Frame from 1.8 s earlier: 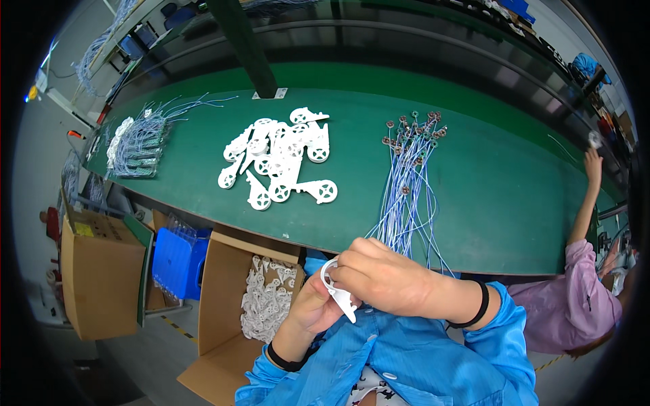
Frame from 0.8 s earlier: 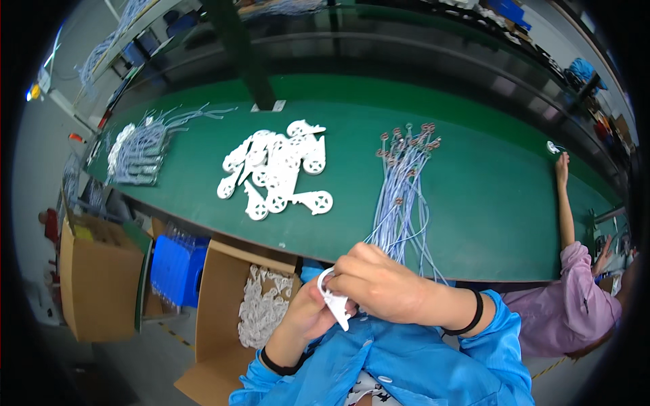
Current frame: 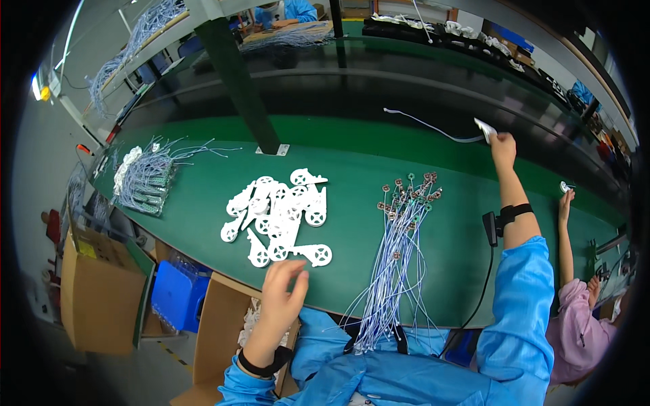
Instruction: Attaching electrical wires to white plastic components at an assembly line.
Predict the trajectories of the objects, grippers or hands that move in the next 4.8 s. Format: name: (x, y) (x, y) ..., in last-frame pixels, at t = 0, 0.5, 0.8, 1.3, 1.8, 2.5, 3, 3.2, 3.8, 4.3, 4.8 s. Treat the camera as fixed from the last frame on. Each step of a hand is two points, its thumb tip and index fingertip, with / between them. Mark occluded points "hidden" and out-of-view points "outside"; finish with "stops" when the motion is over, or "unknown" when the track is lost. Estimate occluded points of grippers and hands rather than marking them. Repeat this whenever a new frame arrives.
white plastic housing with blue wire: (485, 129) (489, 171) (489, 171) (489, 171) (489, 171) (489, 171) hidden hidden hidden hidden hidden
white plastic housing: (315, 254) (322, 268) (324, 289) (315, 320) (319, 340) (316, 317) (328, 321) (304, 317) (263, 316) (271, 324) (297, 330)
blue-white wire with round circuit board: hidden hidden (390, 258) (376, 287) (377, 313) (373, 334) (340, 322) (313, 319) (292, 312) (299, 329) (309, 335)
left hand: (303, 278)/(301, 262) (320, 272)/(319, 256) (326, 288)/(321, 278) (312, 318)/(319, 306) (324, 340)/(327, 332) (294, 303)/(322, 291) (308, 313)/(329, 295) (282, 312)/(304, 294) (245, 313)/(256, 297) (251, 320)/(266, 300) (290, 342)/(295, 308)
right hand: (489, 133)/(493, 135) (429, 233)/(429, 230) (397, 258)/(396, 248) (389, 293)/(387, 280) (403, 319)/(405, 316) (376, 335)/(392, 343) (340, 332)/(351, 336) (311, 347)/(315, 331) (324, 325)/(320, 305) (325, 347)/(321, 334) (313, 341)/(308, 323)

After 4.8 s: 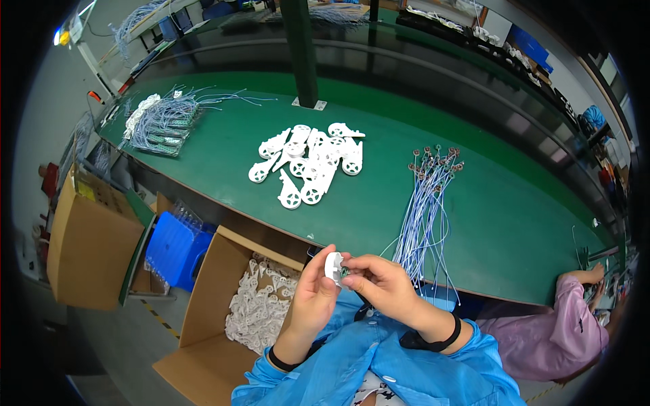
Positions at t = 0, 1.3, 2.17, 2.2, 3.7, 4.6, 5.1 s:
white plastic housing: (333, 268) (360, 276) (362, 272) (361, 272) (404, 193) (515, 138) (515, 138)
white plastic housing: (342, 131) (342, 131) (342, 131) (342, 131) (342, 131) (345, 135) (331, 185)
blue-white wire with round circuit board: (345, 275) hidden hidden hidden (404, 252) (498, 111) (498, 111)
left hand: (326, 280)/(331, 246) (321, 272)/(350, 248) (332, 273)/(356, 251) (332, 270)/(356, 251) (313, 226)/(347, 218) (342, 133)/(338, 122) (332, 181)/(324, 167)
right hand: (348, 283)/(344, 263) (351, 282)/(343, 265) (359, 283)/(352, 268) (359, 282)/(352, 267) (381, 205)/(377, 189) (470, 169)/(468, 168) (412, 177)/(416, 175)

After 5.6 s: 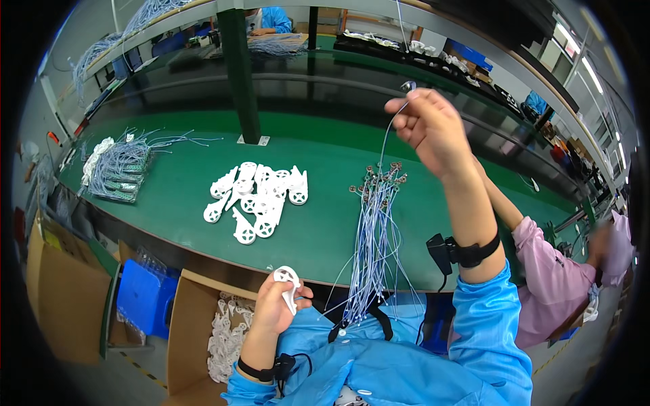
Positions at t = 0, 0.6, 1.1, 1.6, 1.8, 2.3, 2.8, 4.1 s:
white plastic housing: (287, 285) (295, 282) (310, 282) (312, 285) (305, 279) (292, 277) (295, 279) (302, 297)
blue-white wire with round circuit board: (382, 162) (379, 234) (395, 254) (394, 241) (389, 247) (380, 271) (378, 278) (325, 288)
left hand: (290, 283)/(295, 274) (297, 292)/(294, 253) (289, 272)/(312, 255) (294, 273)/(322, 261) (287, 270)/(312, 258) (272, 271)/(292, 257) (275, 273)/(292, 259) (282, 292)/(306, 285)
right hand: (418, 94)/(411, 98) (469, 182)/(460, 184) (480, 207)/(473, 206) (483, 198)/(477, 199) (477, 213)/(470, 214) (466, 264)/(460, 262) (461, 268)/(453, 265) (337, 288)/(340, 269)

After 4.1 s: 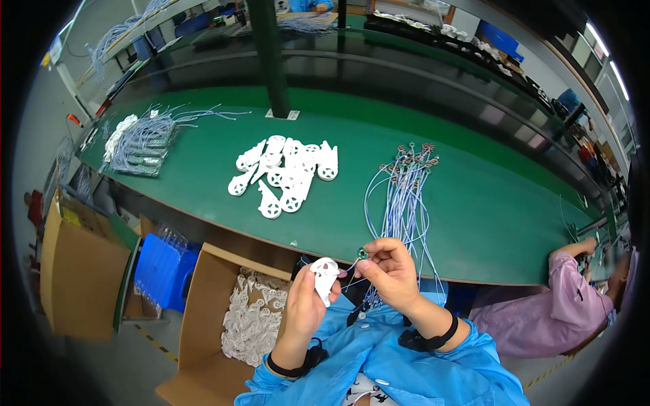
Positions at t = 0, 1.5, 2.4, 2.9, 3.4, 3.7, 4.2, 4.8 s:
white plastic housing: (324, 277) (341, 277) (354, 299) (356, 297) (358, 291) (354, 277) (459, 83) (506, 140)
white plastic housing: (268, 202) (268, 202) (268, 202) (268, 202) (268, 202) (268, 202) (268, 202) (255, 213)
blue-white wire with round circuit board: (348, 269) hidden (359, 280) (360, 278) (402, 165) (411, 132) (418, 103) (442, 105)
left hand: (304, 271)/(329, 265) (324, 273)/(344, 251) (338, 281)/(364, 280) (342, 281)/(367, 279) (343, 278)/(363, 276) (332, 260)/(355, 263) (284, 219)/(281, 211) (260, 222)/(245, 211)
right hand: (361, 269)/(365, 250) (349, 283)/(340, 265) (370, 289)/(362, 283) (372, 287)/(363, 282) (370, 283)/(360, 279) (363, 270)/(355, 258) (469, 107)/(469, 109) (453, 145)/(452, 143)

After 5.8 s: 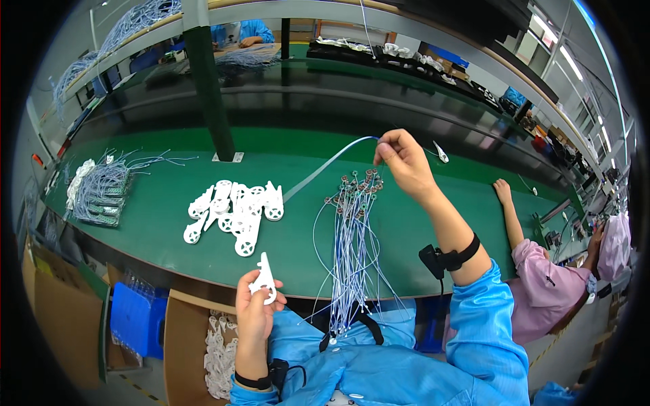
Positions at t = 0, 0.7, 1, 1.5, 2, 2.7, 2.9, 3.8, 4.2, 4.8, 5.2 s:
white plastic housing: (264, 282) (285, 278) (285, 279) (295, 289) (269, 296) (252, 334) (237, 334) (285, 323) (288, 325) (277, 329) (278, 329)
blue-white wire with round circuit board: (335, 157) (356, 256) (360, 265) (354, 273) (325, 293) (281, 323) (276, 325) (300, 319) (298, 323) hidden hidden
left hand: (264, 290)/(259, 270) (270, 275)/(286, 260) (265, 275)/(283, 267) (269, 275)/(292, 277) (245, 288)/(264, 283) (227, 328)/(253, 323) (210, 329)/(235, 323) (273, 324)/(291, 304) (274, 329)/(294, 306) (260, 335)/(291, 305) (261, 337)/(294, 306)
right hand: (382, 147)/(380, 146) (402, 251)/(407, 245) (412, 254)/(416, 249) (404, 264)/(406, 259) (379, 288)/(368, 280) (303, 320)/(281, 309) (320, 324)/(301, 312) (307, 324)/(294, 314) (306, 332)/(292, 319) (302, 338)/(286, 330) (305, 337)/(288, 329)

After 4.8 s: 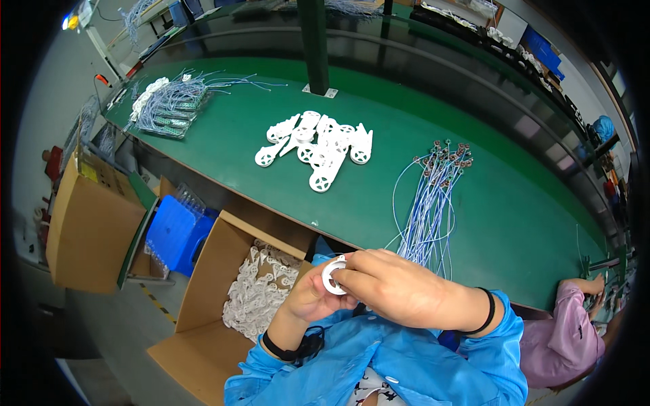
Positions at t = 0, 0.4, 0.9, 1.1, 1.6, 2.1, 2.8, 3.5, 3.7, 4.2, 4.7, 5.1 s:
white plastic housing: (334, 277) (336, 278) (339, 273) (339, 273) (338, 260) (345, 270) (354, 283) (356, 277) (359, 279) (360, 278) (353, 267) (475, 89)
blue-white wire with round circuit board: hidden hidden hidden hidden hidden (344, 259) (350, 262) (356, 265) (359, 267) (385, 218) (403, 179) (414, 155)
left hand: (311, 278)/(353, 256) (311, 282)/(355, 258) (321, 283)/(356, 253) (323, 284)/(353, 251) (313, 246)/(356, 245) (318, 232)/(367, 252) (330, 237)/(374, 263) (332, 234)/(377, 267) (334, 233)/(378, 267) (339, 235)/(377, 268) (329, 222)/(374, 257) (268, 197)/(301, 192)
right hand: (357, 295)/(345, 281) (362, 295)/(348, 281) (364, 292)/(354, 279) (363, 291)/(350, 276) (355, 273)/(350, 260) (360, 267)/(351, 253) (371, 285)/(362, 271) (379, 270)/(365, 258) (381, 275)/(369, 264) (377, 277)/(368, 264) (369, 263)/(363, 248) (484, 100)/(484, 94)

